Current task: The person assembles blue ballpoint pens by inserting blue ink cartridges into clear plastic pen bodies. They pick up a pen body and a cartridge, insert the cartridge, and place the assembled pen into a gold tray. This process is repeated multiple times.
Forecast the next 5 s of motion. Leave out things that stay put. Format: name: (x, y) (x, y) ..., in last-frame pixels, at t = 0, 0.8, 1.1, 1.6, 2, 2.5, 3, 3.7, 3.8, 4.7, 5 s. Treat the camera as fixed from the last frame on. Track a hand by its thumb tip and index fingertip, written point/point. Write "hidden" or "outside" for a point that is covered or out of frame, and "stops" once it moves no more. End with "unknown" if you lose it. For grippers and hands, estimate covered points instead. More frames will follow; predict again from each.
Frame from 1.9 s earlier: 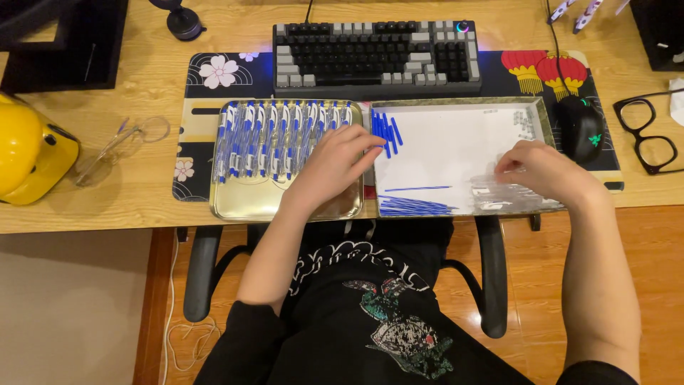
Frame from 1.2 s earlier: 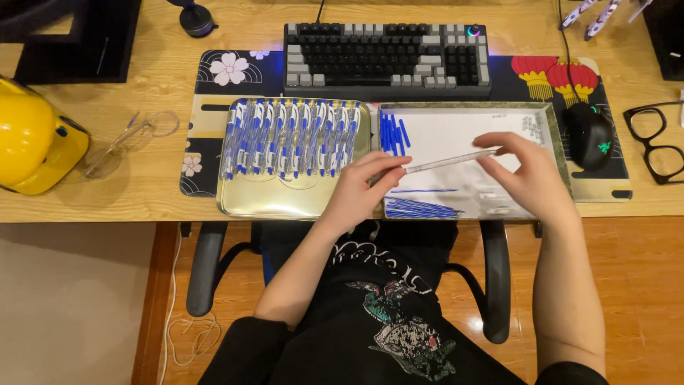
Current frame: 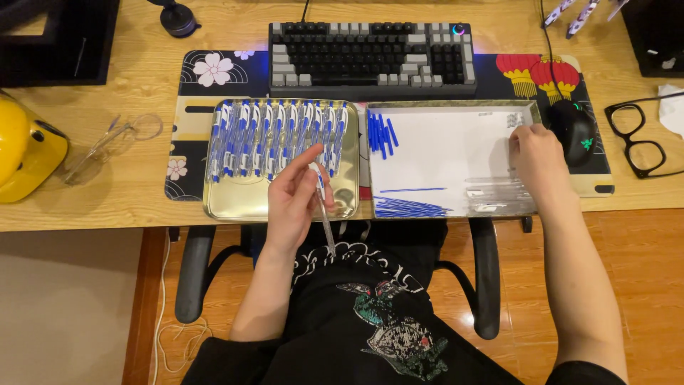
clear plastic pen barrel: (324, 210) (345, 208) (378, 199) (368, 198) stops
thin blue ink cartridge: (413, 189) (413, 189) (413, 189) hidden hidden hidden hidden (424, 191) (433, 193) (446, 173) (441, 171)
small metal spring: hidden hidden (470, 141) (408, 187) hidden hidden hidden hidden hidden hidden hidden
left hand: (314, 173)/(320, 147) (351, 195)/(359, 186) (401, 199)/(402, 185) (402, 194)/(403, 185) (405, 198)/(407, 189) (394, 188)/(395, 179) (395, 188)/(397, 179) (397, 192)/(397, 185) (397, 190)/(394, 186) (402, 195)/(404, 189) (398, 191)/(400, 184)
right hand: (520, 143)/(516, 142) (514, 153)/(515, 146) (479, 154)/(470, 139) (413, 192)/(412, 188) (410, 195)/(413, 193) (404, 210)/(406, 204) (405, 207)/(407, 203) (410, 194)/(404, 187) (409, 192)/(402, 185) (454, 167)/(481, 149) (461, 164)/(485, 150)

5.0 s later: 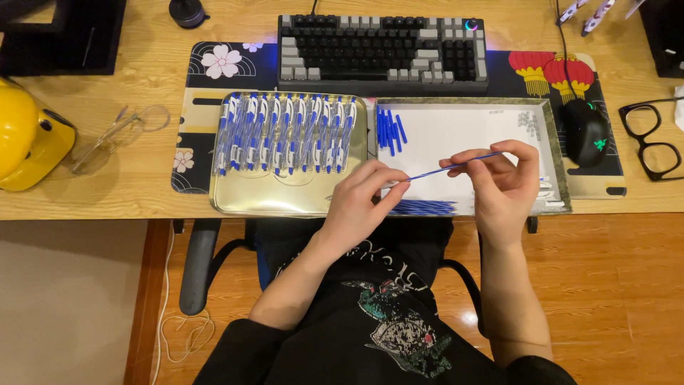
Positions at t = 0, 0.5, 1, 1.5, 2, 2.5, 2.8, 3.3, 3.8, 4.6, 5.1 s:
clear plastic pen barrel: (374, 189) (366, 180) (363, 186) (366, 184) (369, 186) (373, 189) (375, 191) (379, 191) (370, 183) (308, 125) (302, 127)
short blue pen plunger: (402, 129) (402, 129) (404, 134) (436, 144) (416, 173) (423, 180) (429, 185) (417, 185) (403, 173) hidden hidden
left hand: (406, 186)/(408, 180) (395, 176)/(396, 163) (395, 179)/(397, 167) (396, 180)/(397, 169) (399, 180)/(401, 170) (402, 184)/(403, 177) (409, 192)/(411, 185) (411, 192)/(416, 181) (397, 181)/(403, 167) (327, 138)/(328, 124) (341, 146)/(346, 135)
right hand: (472, 161)/(497, 146) (417, 158)/(413, 129) (421, 159)/(409, 148) (444, 152)/(440, 142) (417, 172)/(408, 167) (409, 184)/(409, 177) (413, 190)/(411, 183) (421, 189)/(421, 183) (422, 190)/(417, 153) (453, 208)/(450, 198) (483, 191)/(481, 187)

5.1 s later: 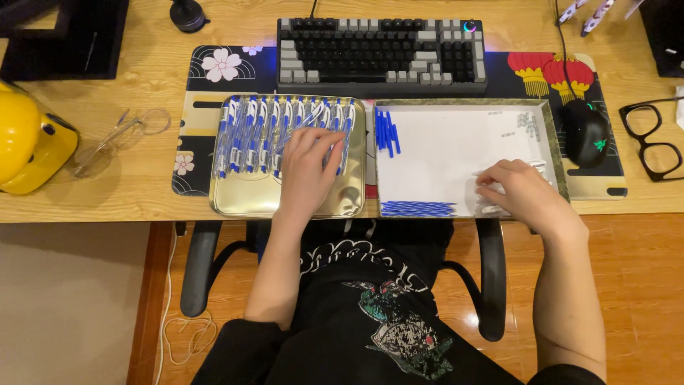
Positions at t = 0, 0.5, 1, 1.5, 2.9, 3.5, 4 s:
clear plastic pen barrel: hidden (507, 189) (436, 186) (415, 172) (367, 185) (367, 184) (373, 179)
left hand: (340, 147)/(345, 136) (342, 150)/(346, 141) (414, 195)/(421, 185) (388, 177)/(389, 165) (369, 169)/(375, 161) (371, 169)/(378, 162) (382, 176)/(392, 166)
right hand: (483, 192)/(481, 188) (477, 195)/(476, 193) (468, 177)/(474, 170) (488, 137)/(475, 130) (523, 123)/(526, 126) (522, 127)/(521, 128) (512, 129)/(509, 128)

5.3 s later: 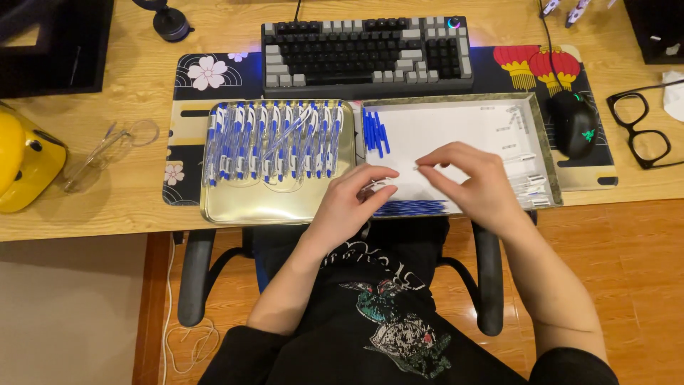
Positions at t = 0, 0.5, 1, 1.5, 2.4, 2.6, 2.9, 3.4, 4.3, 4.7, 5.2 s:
clear plastic pen barrel: (369, 188) (358, 190) (360, 191) (356, 186) (355, 192) (353, 195) (353, 188) stops
small metal spring: (417, 167) (383, 180) hidden hidden hidden hidden hidden hidden hidden hidden hidden
thin blue ink cartridge: hidden hidden hidden hidden (412, 190) (411, 176) (409, 173) (408, 180) (435, 160) (419, 167) (414, 166)
left hand: (393, 191)/(398, 177) (388, 189)/(386, 167) (391, 189)/(393, 178) (385, 185)/(387, 176) (385, 186)/(389, 177) (389, 191)/(391, 184) (382, 182)/(382, 175) stops
right hand: (422, 169)/(417, 163) (388, 183)/(385, 180) (393, 185)/(393, 184) (402, 214)/(407, 202) (406, 199)/(408, 196) (412, 179)/(407, 175) (416, 178)/(413, 175) (410, 180)/(403, 180) (433, 166)/(426, 160) (421, 171)/(411, 168) (414, 171)/(405, 166)

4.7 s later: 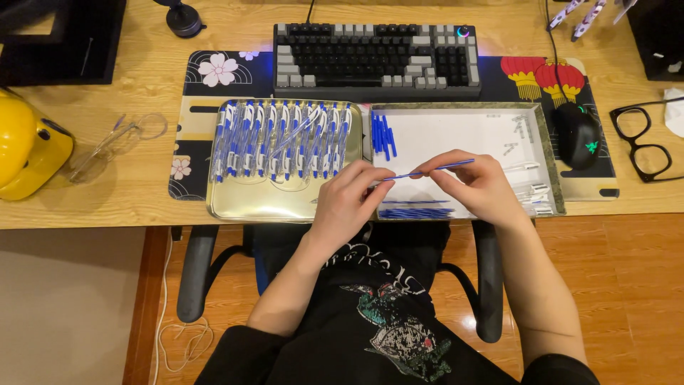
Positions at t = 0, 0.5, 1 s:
left hand: (391, 183)/(393, 176) (389, 182)/(392, 174) (385, 176)/(383, 166)
right hand: (431, 174)/(421, 170) (424, 174)/(415, 169) (407, 167)/(392, 149)

